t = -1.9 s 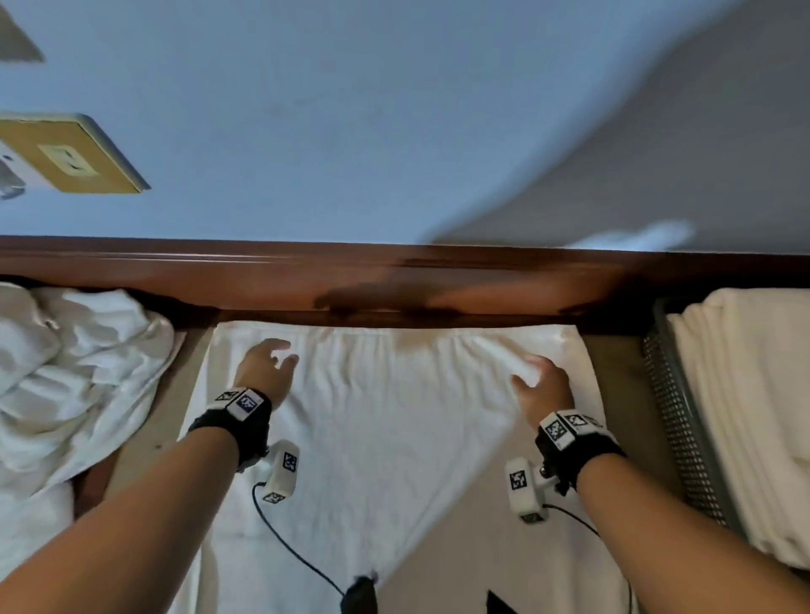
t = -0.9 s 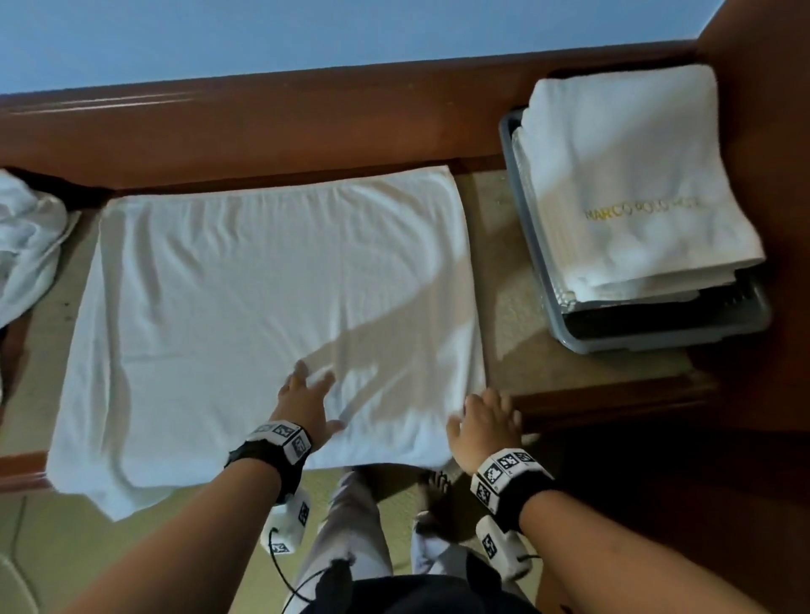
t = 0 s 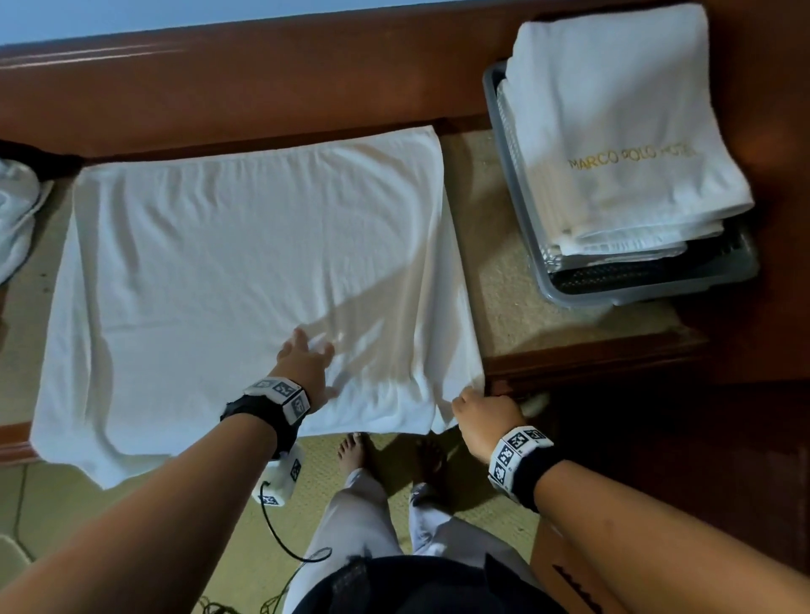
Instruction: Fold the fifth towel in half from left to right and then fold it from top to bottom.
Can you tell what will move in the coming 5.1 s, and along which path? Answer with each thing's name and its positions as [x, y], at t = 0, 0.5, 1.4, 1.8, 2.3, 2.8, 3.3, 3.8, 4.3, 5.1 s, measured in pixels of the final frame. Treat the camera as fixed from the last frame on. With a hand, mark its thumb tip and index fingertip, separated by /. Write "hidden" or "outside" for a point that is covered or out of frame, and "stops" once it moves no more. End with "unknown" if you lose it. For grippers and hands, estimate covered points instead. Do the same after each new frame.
white hotel towel with gold lettering: [259, 297] [262, 301] [276, 306] [275, 296] [274, 291] [274, 305] [265, 302] [281, 299] [281, 299] [274, 294]
left hand: [339, 386]/[329, 339] [355, 386]/[346, 345] [358, 392]/[345, 366] [359, 388]/[346, 362] [359, 391]/[345, 365] [360, 385]/[344, 366] [341, 381]/[346, 346] [219, 428]/[218, 383] [24, 472]/[13, 437] [39, 442]/[17, 454]
right hand: [470, 415]/[460, 403] [459, 441]/[481, 446] [503, 457]/[515, 468] [495, 438]/[508, 442] [472, 391]/[477, 399] [506, 410]/[520, 419] [477, 380]/[478, 365] [354, 361]/[344, 349] [196, 418]/[189, 389] [198, 420]/[196, 389]

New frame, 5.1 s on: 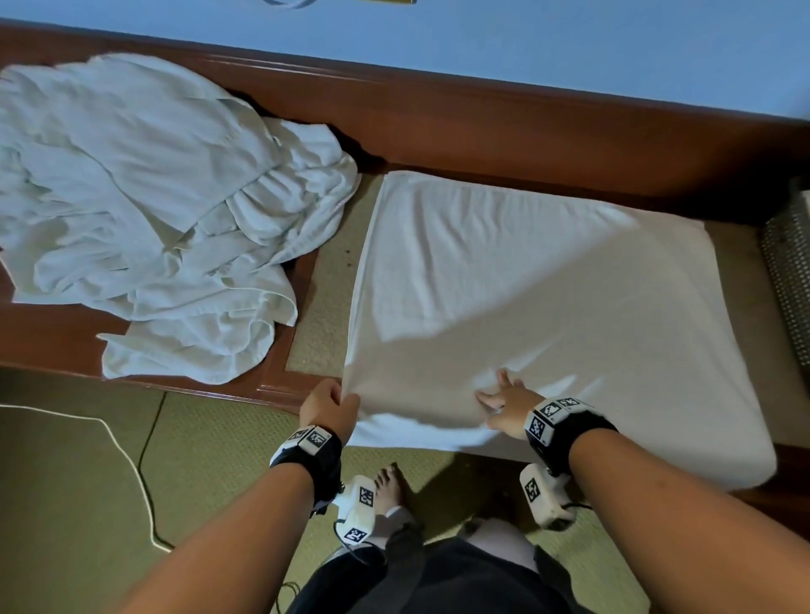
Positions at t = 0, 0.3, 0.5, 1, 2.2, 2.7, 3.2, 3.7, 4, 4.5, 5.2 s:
white hotel towel with gold lettering: [551, 323] [547, 328] [544, 323] [543, 323] [596, 342] [607, 360] [592, 354] [593, 344] [591, 342] [591, 346] [594, 339]
left hand: [349, 399]/[338, 405] [338, 417]/[327, 429] [337, 404]/[320, 418] [346, 412]/[338, 429] [530, 452]/[488, 446] [525, 515]/[496, 485] [457, 472]/[456, 458] [472, 322]/[472, 320] [467, 262]/[465, 262] [502, 218]/[493, 225] [517, 313]/[499, 282]
right hand: [497, 422]/[476, 391] [493, 422]/[477, 393] [493, 422]/[476, 392] [490, 423]/[474, 390] [666, 501]/[658, 485] [608, 482]/[603, 487] [628, 498]/[624, 497] [586, 347]/[599, 331] [564, 259]/[582, 254] [604, 209]/[601, 202] [603, 389]/[610, 381]

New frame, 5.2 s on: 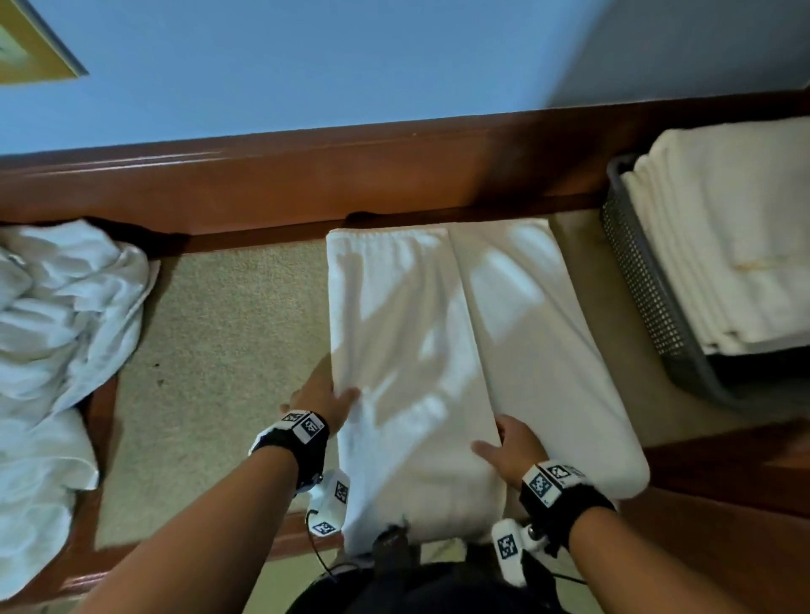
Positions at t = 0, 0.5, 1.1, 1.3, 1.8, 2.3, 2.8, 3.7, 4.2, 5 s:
white hotel towel with gold lettering: [468, 373] [475, 387] [481, 417] [460, 426] [432, 419] [420, 401] [416, 379] [413, 362] [412, 383] [474, 543]
left hand: [361, 392]/[340, 354] [403, 491]/[395, 446] [415, 530]/[401, 493] [413, 497]/[427, 515] [392, 515]/[385, 534] [358, 412]/[347, 395] [394, 295]/[391, 283] [349, 234]/[350, 253] [370, 377]/[350, 386] outside
right hand: [471, 447]/[480, 431] [597, 446]/[637, 441] [620, 529]/[623, 502] [530, 588]/[498, 524] [543, 535]/[514, 504] [484, 441]/[462, 400] [478, 391]/[452, 349] [437, 264]/[438, 219] [463, 389]/[478, 381] outside

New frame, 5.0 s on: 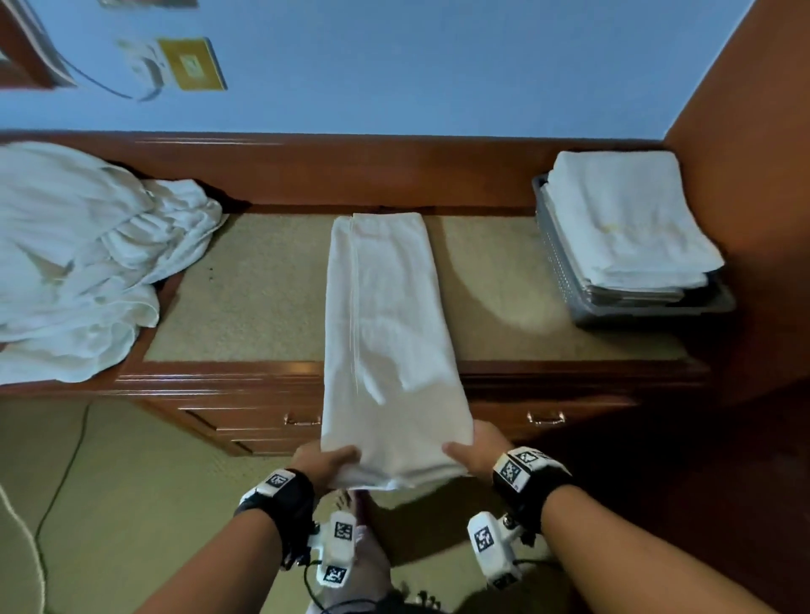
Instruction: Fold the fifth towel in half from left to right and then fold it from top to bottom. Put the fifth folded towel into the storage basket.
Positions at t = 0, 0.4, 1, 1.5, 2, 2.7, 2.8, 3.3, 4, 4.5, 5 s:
white hotel towel with gold lettering: [389, 348] [393, 350] [382, 272] [374, 252] [383, 258] [381, 270] [381, 265] [362, 152] [358, 266] [358, 272] [375, 239]
left hand: [365, 459]/[350, 457] [357, 443]/[333, 424] [325, 268]/[345, 263] [346, 203]/[347, 221] [354, 222]/[350, 218] [350, 222]/[338, 235] [348, 224]/[340, 232] [313, 150]/[306, 147] [312, 286]/[300, 304] [312, 288]/[290, 298] [338, 228]/[344, 232]
right hand: [445, 445]/[451, 434] [460, 433]/[478, 388] [434, 248]/[436, 253] [425, 233]/[417, 211] [420, 208]/[420, 208] [403, 221]/[418, 225] [403, 215]/[413, 224] [407, 159]/[415, 139] [397, 293]/[409, 302] [386, 291]/[415, 292] [417, 234]/[412, 225]

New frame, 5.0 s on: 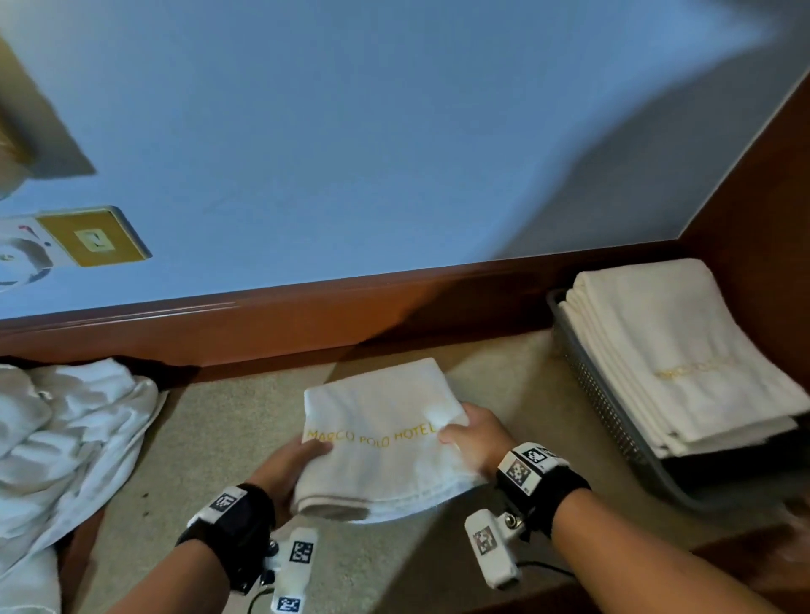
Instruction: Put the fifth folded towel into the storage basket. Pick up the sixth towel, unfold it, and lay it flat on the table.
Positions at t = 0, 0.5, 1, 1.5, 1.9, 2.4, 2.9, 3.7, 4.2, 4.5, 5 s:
white hotel towel with gold lettering: [386, 441] [651, 320] [710, 336] [682, 337] stops
left hand: [338, 449]/[342, 438] [636, 325]/[622, 306] [710, 368]/[655, 328] [696, 384]/[685, 341] [682, 384]/[667, 337] unknown
right hand: [448, 436]/[439, 422] [755, 328]/[746, 300] outside [730, 384]/[742, 345] [741, 375]/[730, 341] unknown

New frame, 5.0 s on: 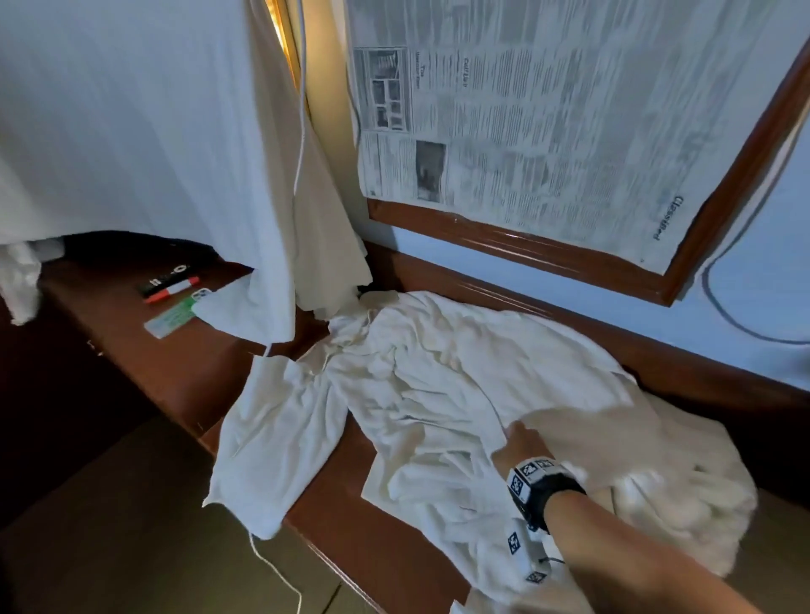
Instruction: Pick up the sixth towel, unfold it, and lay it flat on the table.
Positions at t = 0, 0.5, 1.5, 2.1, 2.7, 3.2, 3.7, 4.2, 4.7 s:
white hotel towel: hidden hidden [471, 241] outside hidden hidden hidden hidden hidden

